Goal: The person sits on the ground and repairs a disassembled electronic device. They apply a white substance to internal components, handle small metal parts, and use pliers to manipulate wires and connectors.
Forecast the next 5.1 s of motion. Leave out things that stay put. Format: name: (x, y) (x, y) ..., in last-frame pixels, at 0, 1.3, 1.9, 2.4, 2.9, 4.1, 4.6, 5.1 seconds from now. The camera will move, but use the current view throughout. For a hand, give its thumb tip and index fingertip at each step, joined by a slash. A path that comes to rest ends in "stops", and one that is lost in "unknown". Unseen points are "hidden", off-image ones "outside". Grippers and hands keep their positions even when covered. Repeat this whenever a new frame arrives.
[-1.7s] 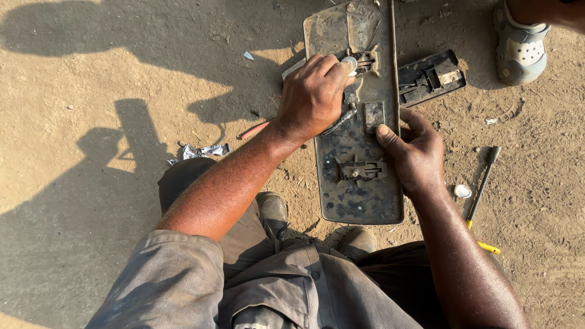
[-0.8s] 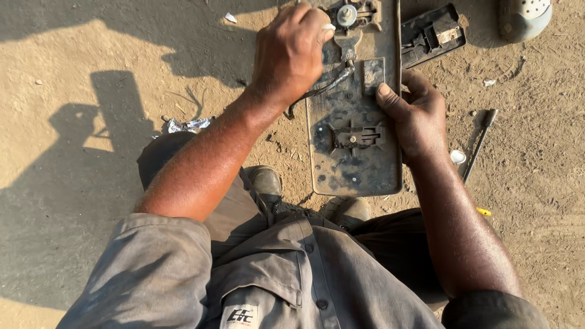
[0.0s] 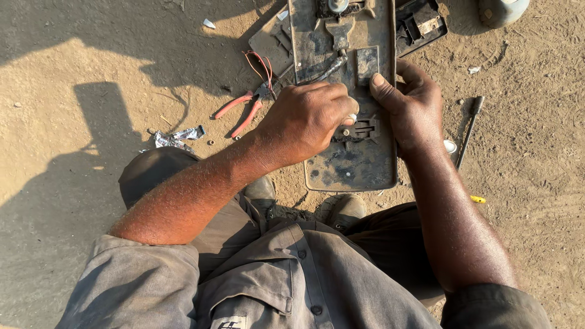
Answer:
dusty dark plastic housing with cable: (346, 80) (358, 81) (369, 78) (372, 77) (373, 75) (474, 90) (452, 128) (447, 131)
small white glue tube: (351, 118) (343, 116) (342, 114) (343, 121) (344, 116) (367, 43) (351, 26) (292, 3)
left hand: (352, 120)/(350, 113) (335, 112)/(340, 111) (340, 113)/(339, 108) (339, 116)/(340, 114) (343, 115)/(340, 113) (361, 41)/(363, 47) (343, 24)/(349, 28) (279, 10)/(285, 18)
right hand: (374, 77)/(378, 66) (388, 77)/(393, 63) (400, 72)/(401, 61) (401, 73)/(403, 61) (401, 74)/(406, 62) (497, 98)/(492, 100) (470, 137)/(470, 139) (459, 147)/(462, 148)

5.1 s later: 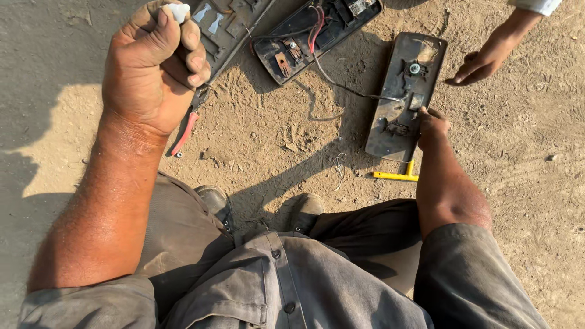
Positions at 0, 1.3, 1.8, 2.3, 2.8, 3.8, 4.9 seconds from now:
dusty dark plastic housing with cable: (407, 97) (391, 97) stops
small white glue tube: (177, 12) (145, 28) (179, 6) hidden hidden (156, 100) (166, 76)
left hand: (163, 24)/(175, 30) (165, 58)/(169, 59) (141, 28)/(141, 33) outside unknown
right hand: (421, 110)/(425, 109) (313, 99)/(318, 99) (315, 101)/(317, 101) (276, 98)/(278, 96) (274, 107)/(275, 105) (305, 104)/(308, 97) (305, 123)/(305, 118)

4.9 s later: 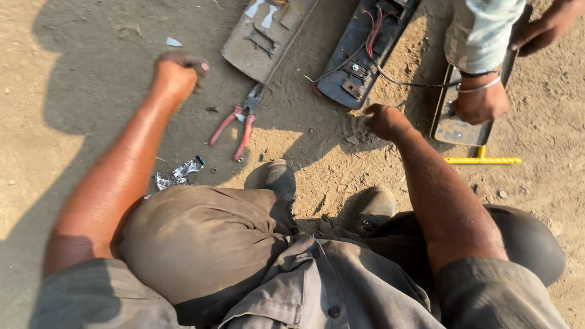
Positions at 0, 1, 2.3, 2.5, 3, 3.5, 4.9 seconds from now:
black plastic housing with label: (369, 44) (365, 58) (316, 83) (314, 89) stops
gray plastic housing holding washers: (270, 27) (270, 27) (256, 9) (229, 24) (211, 30) (202, 50) (202, 50)
small rusty metal bracket: (353, 89) (353, 89) (328, 128) (327, 123) (339, 130) (360, 114) (340, 113)
left hand: (209, 67)/(207, 67) (329, 81)/(323, 77) (264, 53)/(256, 37) (252, 45)/(252, 37) (190, 81)/(190, 73) (185, 53)/(187, 55) (332, 113)/(335, 104)
right hand: (369, 121)/(369, 113) (364, 109)/(373, 98) (324, 135)/(332, 115) (326, 133)/(330, 115) (335, 135)/(341, 127) (345, 116)/(350, 107) (339, 121)/(339, 107)

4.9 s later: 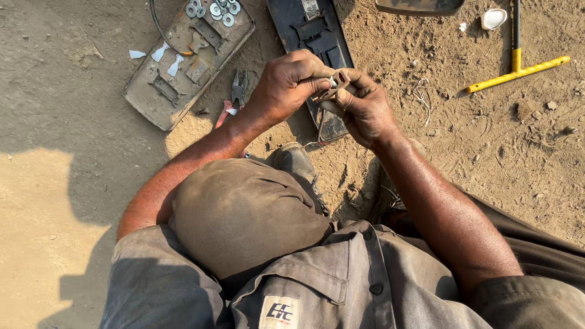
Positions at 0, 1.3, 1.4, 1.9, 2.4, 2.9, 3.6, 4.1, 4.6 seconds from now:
small rusty metal bracket: (336, 85) (315, 87) (315, 85) (300, 74) (308, 87) (309, 98) (310, 107) (321, 107) (326, 101)
silver bolt: (332, 82) (314, 83) (316, 82) (310, 77) (313, 86) (314, 96) (307, 99) (320, 106) (324, 101)
left hand: (330, 86)/(331, 74) (313, 82)/(319, 77) (312, 86)/(312, 73) (301, 72)/(301, 73) (301, 80)/(310, 82) (304, 89)/(308, 94) (305, 91)/(306, 86) (223, 3)/outside outside
right hand: (341, 90)/(338, 74) (323, 87)/(324, 86) (320, 89)/(323, 87) (340, 100)/(334, 59) (323, 82)/(313, 82) (322, 93)/(314, 96) (319, 95)/(308, 102) (327, 102)/(320, 106) (332, 99)/(324, 102)

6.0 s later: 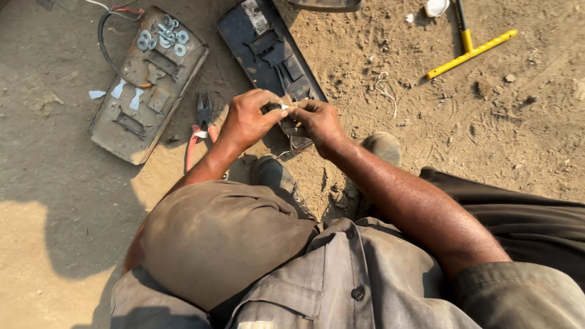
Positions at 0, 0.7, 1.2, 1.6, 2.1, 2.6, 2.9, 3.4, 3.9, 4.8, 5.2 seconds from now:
small rusty metal bracket: (289, 108) (291, 109) (297, 107) (294, 103) (282, 98) (291, 89) (289, 90) (277, 95) (281, 102) (271, 32) (275, 30)
silver bolt: (285, 108) (285, 109) (289, 108) (287, 104) hidden hidden hidden (274, 97) (271, 72) (266, 33) (274, 29)
left hand: (284, 113)/(279, 104) (285, 112)/(285, 106) (291, 116)/(288, 105) (282, 111)/(280, 93) (275, 103)/(272, 95) (283, 104)/(280, 90) (283, 101)/(279, 87) (271, 108)/(271, 90) (275, 111)/(275, 93) (266, 46)/(256, 36) (273, 45)/(263, 36)
right hand: (290, 110)/(287, 111) (289, 112)/(287, 111) (295, 110)/(296, 113) (291, 106)/(292, 108) (281, 93)/(280, 95) (297, 89)/(293, 90) (291, 90)/(289, 94) (283, 97)/(281, 98) (281, 98)/(279, 99) (332, 78)/(327, 68) (322, 79)/(323, 66)

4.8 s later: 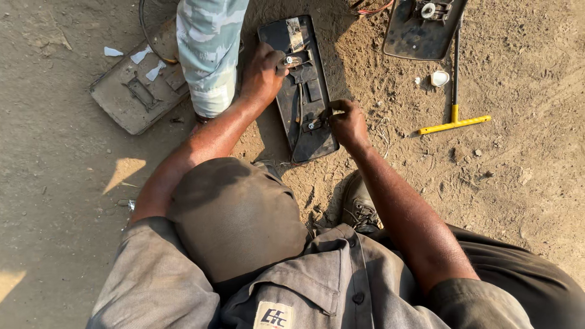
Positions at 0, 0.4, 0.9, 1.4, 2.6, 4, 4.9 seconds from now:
black plastic housing with label: (300, 89) (300, 89) (300, 89) (292, 119) (281, 99) (283, 116) (276, 119)
small rusty metal bracket: (294, 61) (296, 60) (292, 70) (291, 91) (286, 79) (280, 92) (269, 96)
silver bolt: (289, 60) (295, 59) (291, 70) (293, 91) hidden hidden (271, 97)
left hand: (285, 70)/(280, 59) (290, 71)/(284, 62) (281, 79)/(275, 61) (280, 116)/(266, 107) (281, 84)/(250, 69) (272, 99)/(243, 86) (258, 104)/(243, 94)
right hand: (333, 117)/(330, 106) (323, 115)/(326, 104) (318, 113)/(324, 104) (315, 101)/(317, 102) (296, 77)/(301, 60) (286, 84)/(298, 75) (286, 87)/(282, 81)

